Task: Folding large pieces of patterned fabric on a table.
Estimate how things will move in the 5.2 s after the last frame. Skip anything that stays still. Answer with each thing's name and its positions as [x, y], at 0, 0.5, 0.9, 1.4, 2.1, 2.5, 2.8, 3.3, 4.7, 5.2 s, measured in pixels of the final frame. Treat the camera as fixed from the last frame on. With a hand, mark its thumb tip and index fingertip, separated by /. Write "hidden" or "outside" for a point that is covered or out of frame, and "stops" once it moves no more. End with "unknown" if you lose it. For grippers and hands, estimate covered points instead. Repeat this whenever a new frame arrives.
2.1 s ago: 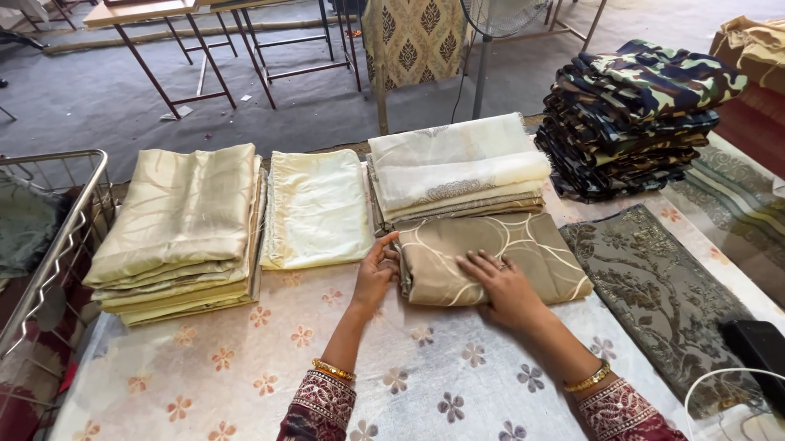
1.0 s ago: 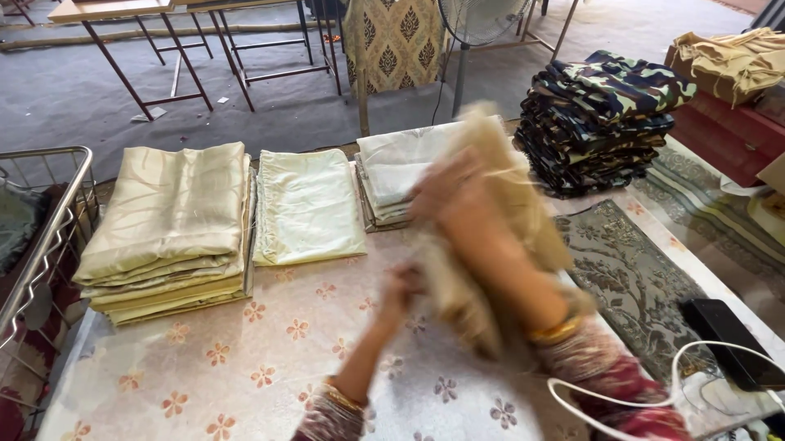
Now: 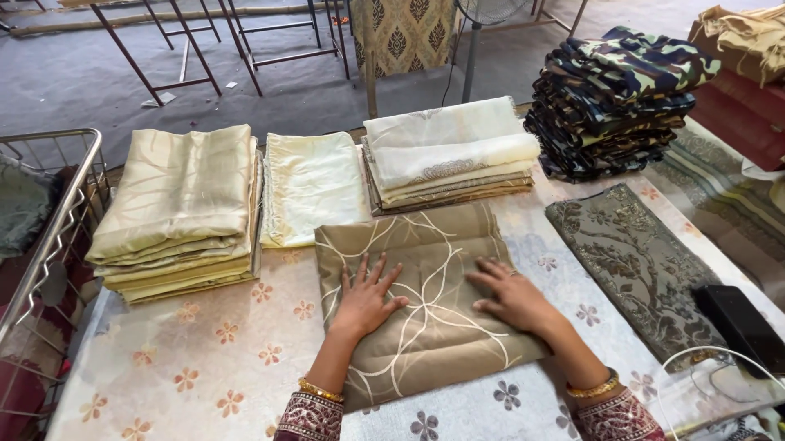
tan fabric with cream looping floral pattern: [423, 301] [427, 306] [419, 298] [325, 306] [403, 345] [418, 345] [415, 342] [428, 348] [442, 342] [450, 346]
left hand: [407, 304]/[401, 268] [496, 369]/[514, 317] [386, 274]/[396, 274] [164, 347]/[122, 326] [292, 351]/[288, 312] [318, 316]/[316, 263] [254, 373]/[271, 348] unknown
right hand: [473, 311]/[467, 276] [524, 270]/[518, 256] [516, 261]/[512, 250] [516, 283]/[518, 238] [546, 256]/[517, 231] [531, 256]/[521, 247] [605, 328]/[591, 316] [674, 366]/[644, 346] [616, 282]/[610, 259] [618, 279]/[622, 236]

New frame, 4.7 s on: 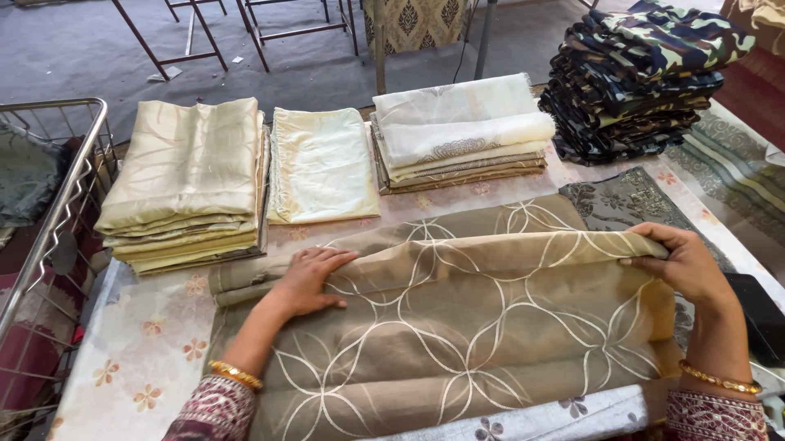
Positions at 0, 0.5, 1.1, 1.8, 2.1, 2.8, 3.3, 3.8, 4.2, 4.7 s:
left hand: [343, 308]/[357, 253] [310, 308]/[310, 282] [248, 350]/[224, 315] [242, 366]/[248, 325] [231, 363]/[228, 340] [369, 312]/[380, 256] [287, 323]/[292, 294] [201, 302]/[260, 304] [242, 364]/[247, 347] [195, 340]/[170, 299]
right hand: [627, 264]/[622, 241] [629, 261]/[636, 218] [638, 322]/[624, 252] [638, 300]/[629, 261] [649, 296]/[641, 257] [653, 292]/[657, 268] [651, 294]/[651, 274] [642, 290]/[642, 269] [641, 288]/[644, 263] [669, 273]/[674, 263]

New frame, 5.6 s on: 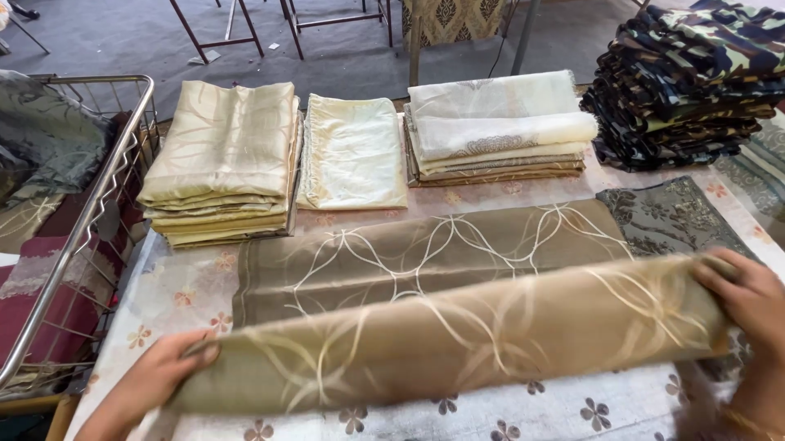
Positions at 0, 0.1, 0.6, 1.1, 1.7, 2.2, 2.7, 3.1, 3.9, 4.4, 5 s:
tan fabric with cream looping floral pattern: [448, 312] [437, 308] [420, 289] [423, 287] [431, 289] [464, 248] [478, 241] [514, 199] [483, 257] [504, 258] [488, 257]
left hand: [218, 348]/[221, 354] [242, 306]/[245, 312] [254, 265]/[242, 261] [266, 255]/[255, 252] [296, 261]/[292, 237] [287, 243]/[276, 228] [264, 216]/[262, 200] [283, 231]/[290, 232] [413, 321]/[437, 269] [317, 312]/[314, 306] [313, 299]/[291, 266]
right hand: [696, 270]/[690, 268] [631, 245]/[631, 240] [595, 212]/[602, 209] [580, 213]/[590, 210] [580, 229]/[573, 211] unknown

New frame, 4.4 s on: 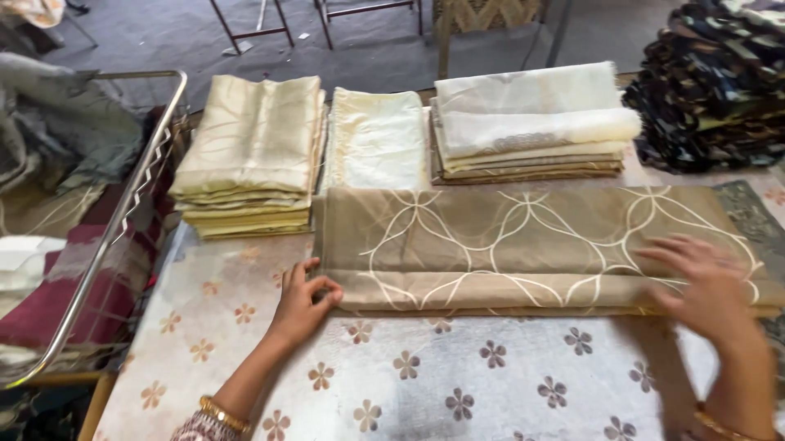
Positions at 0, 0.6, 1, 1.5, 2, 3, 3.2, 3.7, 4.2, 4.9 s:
tan fabric with cream looping floral pattern: [534, 251] [517, 249] [522, 253] [518, 251] [528, 255] [489, 251] [492, 251] [488, 245] [483, 248] [412, 256]
left hand: [340, 296]/[338, 289] [337, 283]/[317, 249] [332, 281]/[337, 258] [321, 286]/[321, 279] [347, 279]/[346, 279] [455, 308]/[476, 309] [475, 300]/[478, 283] [499, 307]/[524, 290] [500, 320]/[524, 300] [434, 317]/[434, 281]
right hand: [651, 293]/[639, 257] [429, 306]/[427, 273] [427, 312]/[427, 270] [449, 301]/[440, 285] [448, 312]/[420, 300] [652, 266]/[662, 269] [656, 282]/[690, 270] [698, 276]/[760, 284] [647, 245]/[647, 236] [416, 302]/[400, 262]

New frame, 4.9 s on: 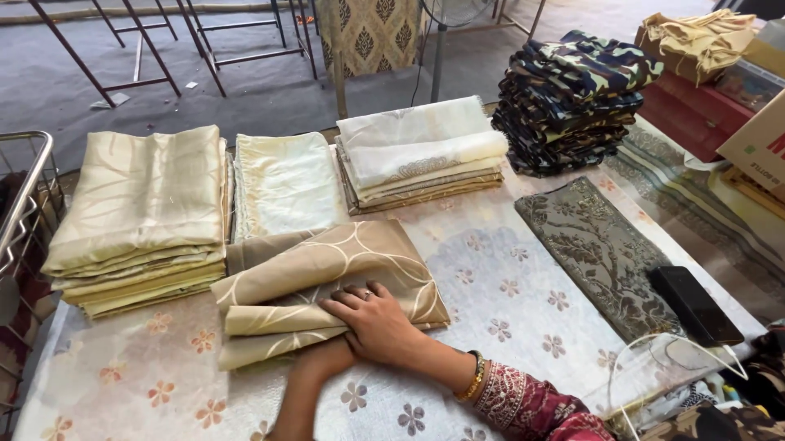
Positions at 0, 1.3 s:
tan fabric with cream looping floral pattern: [334, 289] [379, 316]
left hand: [368, 345]/[360, 308] [276, 282]/[261, 258]
right hand: [346, 334]/[323, 298] [435, 293]/[433, 263]

